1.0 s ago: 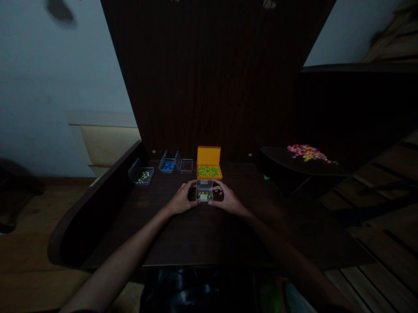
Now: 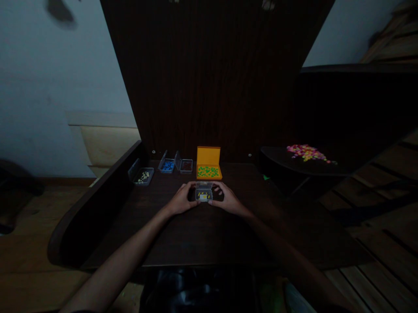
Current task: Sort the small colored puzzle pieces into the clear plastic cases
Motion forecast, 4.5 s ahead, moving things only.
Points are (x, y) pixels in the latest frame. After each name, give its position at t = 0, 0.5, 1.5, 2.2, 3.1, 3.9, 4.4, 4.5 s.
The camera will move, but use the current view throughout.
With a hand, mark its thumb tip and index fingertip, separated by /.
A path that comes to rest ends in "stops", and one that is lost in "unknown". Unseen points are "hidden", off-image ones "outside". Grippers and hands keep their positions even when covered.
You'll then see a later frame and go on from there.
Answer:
left hand: (199, 202)/(199, 185) (199, 202)/(199, 185) (199, 201)/(201, 186) (200, 202)/(206, 194) (200, 203)/(207, 195) (197, 182)/(196, 173) (199, 180)/(199, 176) (199, 180)/(200, 177)
right hand: (210, 202)/(210, 184) (210, 202)/(210, 184) (210, 202)/(209, 187) (209, 203)/(201, 192) (210, 202)/(201, 193) (222, 172)/(218, 171) (218, 155)/(217, 149) (217, 153)/(217, 148)

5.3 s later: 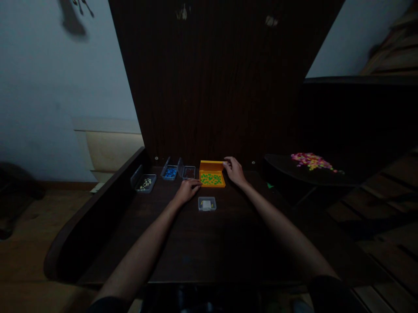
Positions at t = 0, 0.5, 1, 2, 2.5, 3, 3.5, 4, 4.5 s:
yellow hinged box with green pieces: (212, 178) (211, 179) (211, 178) (226, 174) stops
clear case with dark red pieces: (189, 172) (189, 172) (189, 172) (189, 172) (190, 172) (193, 172) (205, 182) (207, 186) (207, 186)
left hand: (200, 186)/(203, 186) (201, 186)/(201, 173) (201, 186)/(203, 183) (192, 179)/(178, 163) (194, 177)/(176, 161) (194, 180)/(182, 161) (198, 190)/(202, 176) (203, 194)/(207, 186) (203, 193)/(208, 188)
right hand: (224, 162)/(222, 161) (223, 182)/(220, 182) (220, 188)/(217, 182) (233, 182)/(228, 176) (234, 182)/(228, 174) (230, 184)/(226, 172) (215, 191)/(215, 175) (212, 193)/(206, 183) (213, 193)/(206, 185)

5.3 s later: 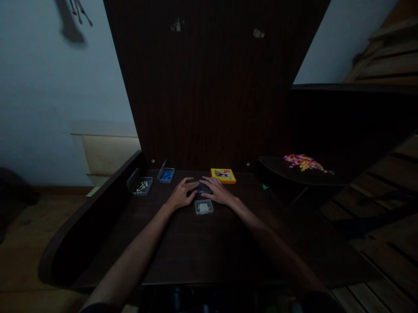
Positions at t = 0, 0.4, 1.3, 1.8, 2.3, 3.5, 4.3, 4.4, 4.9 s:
clear case with dark red pieces: (203, 188) (213, 174) (221, 169) stops
clear case with blue pieces: (167, 175) (167, 175) (168, 174) (180, 178) (199, 187) (198, 189) (224, 167) stops
left hand: (196, 192)/(200, 184) (176, 176)/(167, 164) (171, 179)/(161, 166) (177, 185)/(178, 172) (191, 194)/(198, 186) (195, 195)/(197, 182) (152, 176)/(144, 165) (150, 177)/(141, 166) (149, 178)/(143, 173)
right hand: (202, 194)/(198, 182) (215, 180)/(212, 168) (225, 175)/(221, 169) (224, 175)/(225, 162) (202, 194)/(198, 181) (199, 194)/(195, 183) (227, 172)/(223, 165) stops

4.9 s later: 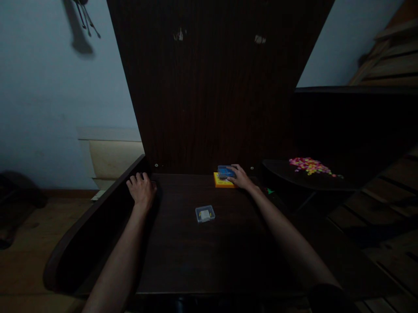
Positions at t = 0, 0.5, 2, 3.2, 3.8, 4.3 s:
clear case with white pieces: hidden (156, 187) (202, 192) (203, 193) (207, 186) (226, 167)
left hand: (152, 182)/(146, 177) (156, 183)/(151, 174) (198, 197)/(201, 188) (201, 198)/(206, 192) (197, 196)/(199, 182) (198, 194)/(200, 191)
right hand: (228, 178)/(225, 168) (228, 178)/(225, 168) (206, 200)/(203, 184) (207, 198)/(200, 191) (209, 191)/(206, 180) (229, 172)/(226, 165)

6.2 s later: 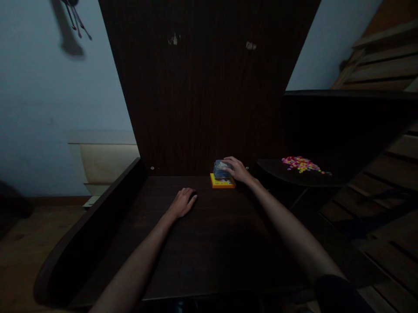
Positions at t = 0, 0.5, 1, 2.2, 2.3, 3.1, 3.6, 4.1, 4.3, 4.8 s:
left hand: (197, 197)/(197, 193) (196, 196)/(197, 192) (194, 198)/(195, 193) (196, 219)/(198, 203) stops
right hand: (224, 168)/(220, 163) (224, 166)/(221, 161) (227, 166)/(224, 157) (210, 221)/(207, 203) stops

